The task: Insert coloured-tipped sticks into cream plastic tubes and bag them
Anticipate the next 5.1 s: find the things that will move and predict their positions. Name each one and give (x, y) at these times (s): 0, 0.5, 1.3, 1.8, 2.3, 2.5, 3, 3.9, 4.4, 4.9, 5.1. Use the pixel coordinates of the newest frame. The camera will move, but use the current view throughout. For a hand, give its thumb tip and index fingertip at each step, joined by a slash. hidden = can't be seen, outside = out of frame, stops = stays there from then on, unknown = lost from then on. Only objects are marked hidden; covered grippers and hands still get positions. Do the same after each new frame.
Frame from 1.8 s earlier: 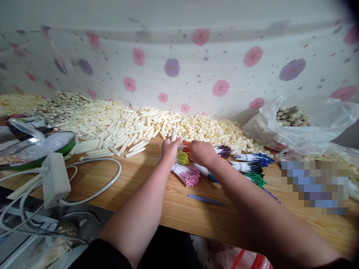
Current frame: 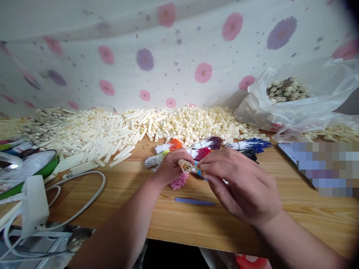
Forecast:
cream plastic pen tube: (184, 165) (185, 160) (182, 150) (165, 141) (170, 145) (170, 146) (185, 156) (179, 151) (178, 152) (180, 160) (180, 162)
yellow-tipped stick: (197, 172) (191, 162) hidden hidden hidden hidden hidden hidden hidden hidden hidden
pink-tipped stick: hidden hidden hidden hidden hidden hidden (185, 167) (180, 169) (189, 161) (203, 164) (198, 165)
left hand: (192, 164)/(190, 170) (191, 168)/(192, 159) (184, 152)/(181, 152) (174, 142)/(172, 146) (178, 146)/(177, 149) (180, 146)/(177, 148) (190, 162)/(187, 162) (192, 160)/(187, 166) (191, 159)/(191, 159) (189, 159)/(190, 164) (189, 160)/(191, 165)
right hand: (208, 175)/(194, 177) (199, 161)/(198, 164) (199, 152)/(194, 153) (178, 171)/(181, 172) (181, 171)/(182, 173) (182, 170)/(181, 172) (202, 164)/(202, 168) (194, 156)/(192, 152) (203, 154)/(201, 155) (218, 173)/(211, 176) (211, 174)/(204, 175)

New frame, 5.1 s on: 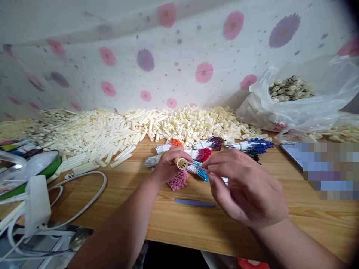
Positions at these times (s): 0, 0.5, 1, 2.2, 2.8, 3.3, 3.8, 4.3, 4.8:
cream plastic pen tube: (180, 163) (180, 164) (182, 158) (170, 145) (172, 147) (170, 146) (177, 153) (178, 153) (183, 162)
pink-tipped stick: (197, 167) (192, 170) (191, 160) hidden hidden hidden hidden hidden hidden
dark maroon-tipped stick: hidden hidden hidden hidden (203, 144) (210, 135) (181, 167) (195, 151) (196, 165)
left hand: (189, 161)/(191, 166) (190, 161)/(191, 165) (184, 168)/(192, 154) (178, 146)/(178, 147) (180, 147)/(178, 150) (179, 146)/(178, 150) (191, 159)/(188, 165) (188, 155)/(188, 152) (191, 161)/(191, 164)
right hand: (210, 177)/(202, 178) (205, 178)/(198, 177) (201, 164)/(194, 163) (223, 131)/(220, 131) (212, 142)/(211, 143) (221, 128)/(223, 129) (192, 154)/(191, 154) (218, 156)/(211, 153) (213, 175)/(205, 170)

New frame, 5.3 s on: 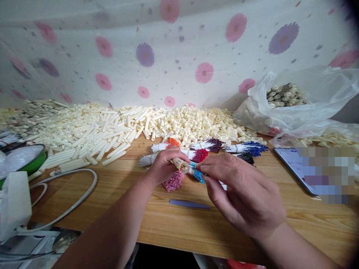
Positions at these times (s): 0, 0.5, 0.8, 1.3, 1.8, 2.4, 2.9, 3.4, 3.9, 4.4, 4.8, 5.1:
cream plastic pen tube: (181, 164) (180, 163) (181, 164) (182, 162) (187, 158) (188, 154) (184, 151) (184, 150) (188, 152) (175, 148) (191, 164) (191, 165)
dark maroon-tipped stick: (195, 171) (196, 168) (196, 170) (191, 164) (192, 158) hidden hidden hidden hidden hidden hidden hidden
left hand: (189, 163)/(188, 166) (187, 163)/(187, 163) (187, 162)/(187, 165) (191, 168)/(188, 163) (187, 161)/(189, 161) (185, 158)/(187, 150) (183, 154)/(185, 148) (182, 152)/(183, 146) (184, 154)/(184, 148) (183, 150)/(180, 151) (180, 164)/(190, 161) (180, 165)/(189, 165)
right hand: (207, 180)/(198, 174) (208, 175)/(199, 169) (208, 177)/(198, 171) (201, 168)/(192, 165) (204, 158)/(199, 161) (199, 154)/(197, 156) (200, 150)/(200, 156) (201, 149)/(199, 157) (201, 151)/(199, 156) (204, 148)/(200, 150) (200, 152)/(199, 153) (202, 151)/(200, 151)

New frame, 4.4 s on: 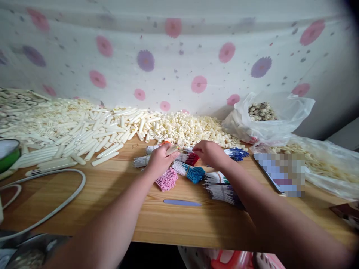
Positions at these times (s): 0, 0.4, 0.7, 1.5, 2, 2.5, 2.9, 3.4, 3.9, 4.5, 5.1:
cream plastic pen tube: (171, 150) (184, 166) (184, 167) (176, 158) (173, 157) (177, 163) (179, 166) (184, 161) (185, 158) (189, 177) (188, 168)
red-tipped stick: hidden hidden hidden (180, 165) (184, 163) (200, 168) (189, 170) (190, 161) hidden hidden hidden
left hand: (178, 153)/(176, 153) (174, 166)/(184, 163) (174, 167)/(182, 167) (185, 165)/(180, 170) (188, 163)/(186, 165) (183, 163)/(184, 166) (180, 165)/(184, 168) (186, 164)/(188, 159) (186, 162)/(179, 160) (180, 170)/(188, 175) (177, 165)/(184, 167)
right hand: (197, 151)/(193, 153) (193, 155)/(192, 156) (195, 154)/(193, 154) (188, 162)/(188, 163) (195, 160)/(194, 162) (210, 178)/(206, 175) (196, 169)/(188, 166) (198, 163)/(196, 163) (201, 157)/(197, 159) (200, 170)/(200, 170) (220, 158)/(217, 161)

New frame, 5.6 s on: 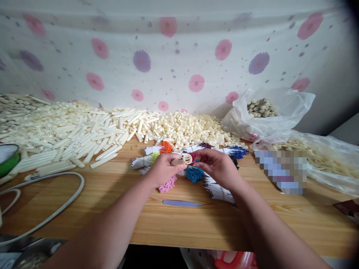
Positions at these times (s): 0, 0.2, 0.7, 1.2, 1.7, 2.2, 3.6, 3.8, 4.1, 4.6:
cream plastic pen tube: (182, 160) (177, 157) (174, 158) (177, 165) (179, 167) (181, 167) (177, 153) (196, 158) (234, 167) (230, 174)
light-blue-tipped stick: (187, 166) (188, 162) (184, 163) (206, 167) (199, 170) (190, 168) hidden hidden hidden hidden
left hand: (187, 166)/(179, 171) (186, 164)/(182, 169) (188, 165)/(187, 168) (184, 165)/(183, 168) (185, 166)/(185, 170) (187, 166)/(185, 167) (182, 154)/(180, 155) (207, 169)/(197, 166) (251, 181)/(242, 184) (245, 188)/(236, 192)
right hand: (196, 164)/(192, 159) (198, 161)/(195, 157) (194, 160)/(193, 162) (224, 178)/(220, 175) (213, 178)/(207, 177) (195, 170)/(192, 169) unknown

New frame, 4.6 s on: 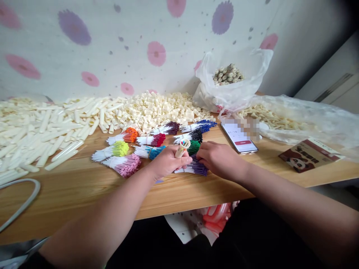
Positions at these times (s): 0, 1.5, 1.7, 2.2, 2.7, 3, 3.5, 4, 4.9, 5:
cream plastic pen tube: (181, 150) (179, 149) (173, 148) (179, 156) (185, 156) (189, 153) (188, 149) (180, 140) (180, 144) (189, 157)
purple-tipped stick: hidden (188, 167) (196, 155) (205, 167) (194, 159) (197, 154) hidden hidden hidden hidden
left hand: (194, 160)/(187, 166) (195, 163)/(191, 169) (190, 153)/(189, 156) (188, 155)/(188, 158) (192, 163)/(193, 150) (189, 158)/(193, 149) (186, 153)/(186, 145) (183, 146)/(181, 150) (184, 149)/(183, 151) (190, 158)/(189, 158)
right hand: (201, 159)/(202, 162) (199, 154)/(197, 155) (217, 153)/(213, 153) (231, 185)/(219, 191) (207, 162)/(196, 160) (208, 156)/(206, 160) (205, 151)/(200, 153) (197, 148)/(196, 150) (220, 148)/(218, 152) (214, 153)/(212, 157)

